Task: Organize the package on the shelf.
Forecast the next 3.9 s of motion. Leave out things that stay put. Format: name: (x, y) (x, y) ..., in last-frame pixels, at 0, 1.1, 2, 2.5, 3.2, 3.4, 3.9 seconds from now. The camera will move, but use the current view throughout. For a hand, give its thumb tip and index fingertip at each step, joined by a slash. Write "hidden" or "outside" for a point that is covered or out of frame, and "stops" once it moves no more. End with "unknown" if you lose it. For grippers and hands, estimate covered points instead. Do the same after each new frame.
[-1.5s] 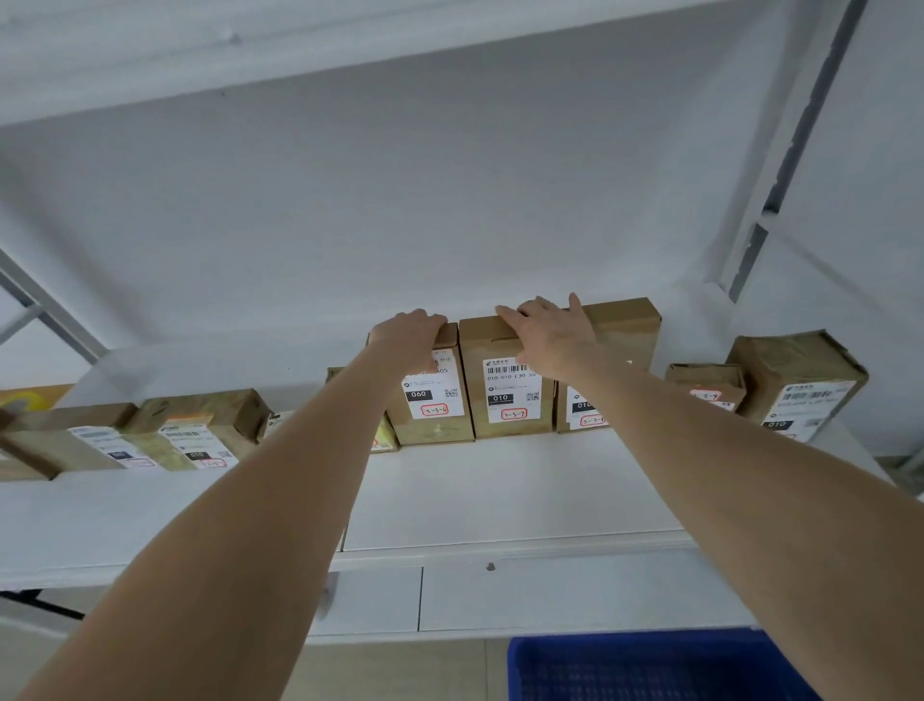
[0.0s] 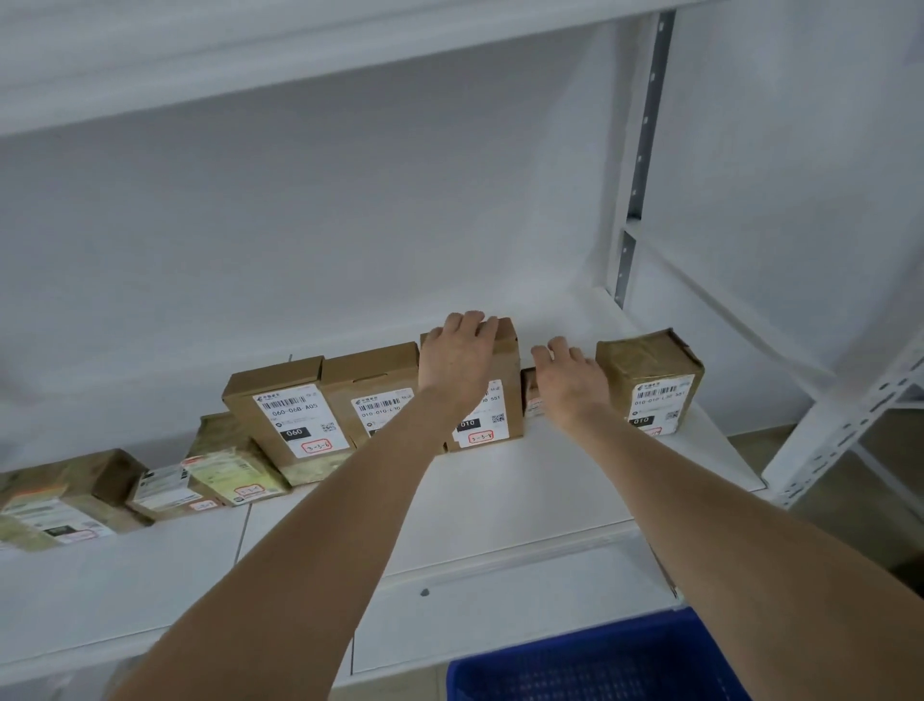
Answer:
small brown cardboard box: (550, 390) (554, 390) (573, 400) (562, 393) stops
worn, tape-wrapped brown box: (648, 382) (648, 382) (648, 390) (639, 387) (623, 375) (610, 372) (611, 372)
left hand: (465, 358)/(488, 310) (477, 379)/(491, 314) (552, 396)/(572, 344) (551, 396)/(571, 378) (541, 381)/(550, 376) (543, 384)/(553, 370) (542, 395)/(557, 368)
right hand: (554, 382)/(543, 345) (554, 401)/(543, 349) (661, 384)/(669, 317) (653, 406)/(638, 349) (638, 371)/(618, 335) (625, 371)/(604, 330) (617, 389)/(605, 335)

